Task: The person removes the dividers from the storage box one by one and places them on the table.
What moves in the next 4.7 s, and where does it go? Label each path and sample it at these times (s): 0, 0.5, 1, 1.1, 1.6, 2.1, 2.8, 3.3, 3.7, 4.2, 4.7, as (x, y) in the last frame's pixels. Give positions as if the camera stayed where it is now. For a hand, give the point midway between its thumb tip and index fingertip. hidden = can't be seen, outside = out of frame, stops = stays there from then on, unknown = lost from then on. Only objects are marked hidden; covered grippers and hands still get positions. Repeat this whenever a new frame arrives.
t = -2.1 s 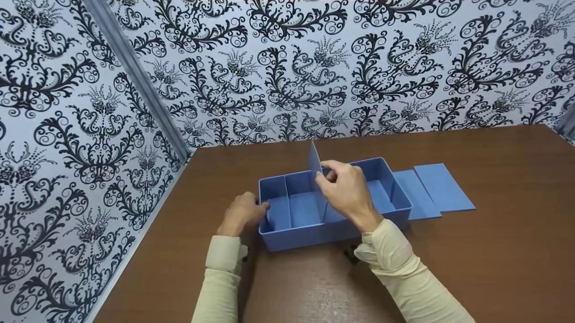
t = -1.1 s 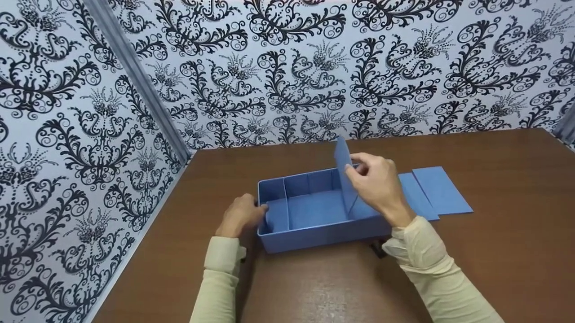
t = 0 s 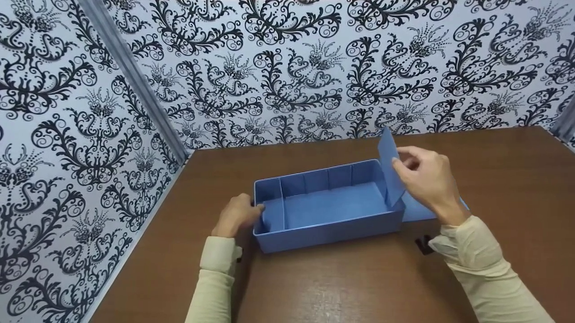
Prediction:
blue plastic divider: (391, 168) (404, 167) (412, 166) (415, 165) (427, 162) (441, 160) (453, 161) (461, 162) (463, 164) (464, 167) (465, 168)
right hand: (394, 157) (407, 156) (417, 154) (419, 154) (434, 151) (451, 148) (464, 153) (474, 154) (478, 155) stops

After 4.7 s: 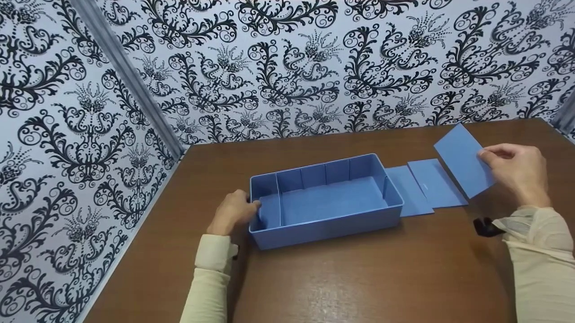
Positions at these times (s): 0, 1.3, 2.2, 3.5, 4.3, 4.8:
blue plastic divider: (464, 161) (471, 175) (470, 179) stops
right hand: (482, 151) (486, 166) (492, 175) (493, 180) (496, 181) (499, 181)

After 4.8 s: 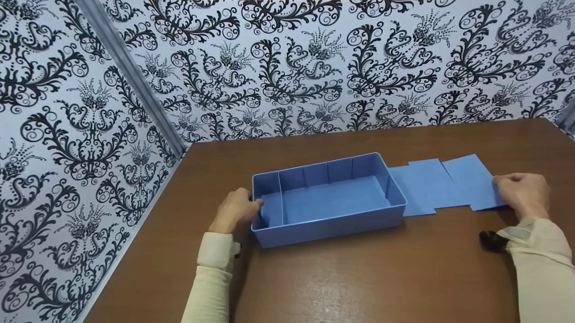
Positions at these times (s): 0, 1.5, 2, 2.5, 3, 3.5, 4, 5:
blue plastic divider: (474, 182) (474, 185) (454, 191) stops
right hand: (503, 181) (496, 174) (476, 166) (453, 160) (419, 152) (368, 159) (319, 178) (281, 199)

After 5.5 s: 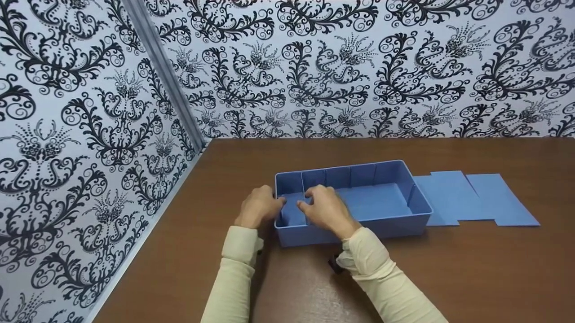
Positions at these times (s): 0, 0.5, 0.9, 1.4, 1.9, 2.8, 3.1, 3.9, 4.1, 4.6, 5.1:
blue plastic divider: (305, 197) (305, 197) (304, 197) (304, 196) (303, 192) (304, 184) (304, 182) (306, 180) (307, 178) (332, 167) (374, 151)
right hand: (302, 203) (302, 204) (303, 204) (303, 203) (302, 198) (302, 188) (302, 186) (305, 183) (309, 178) (340, 159) (388, 144)

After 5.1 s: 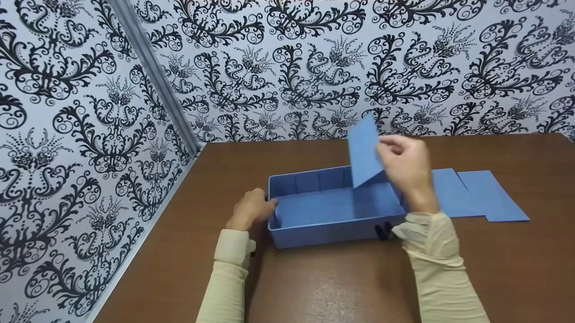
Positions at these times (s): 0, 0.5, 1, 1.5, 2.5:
blue plastic divider: (365, 151) (404, 151) (412, 162) (400, 178) hidden
blue storage box: (343, 205) (327, 203) (315, 203) (309, 201) hidden
left hand: (274, 205) (260, 204) (251, 204) (246, 206) unknown
right hand: (378, 144) (420, 145) (426, 157) (414, 174) unknown

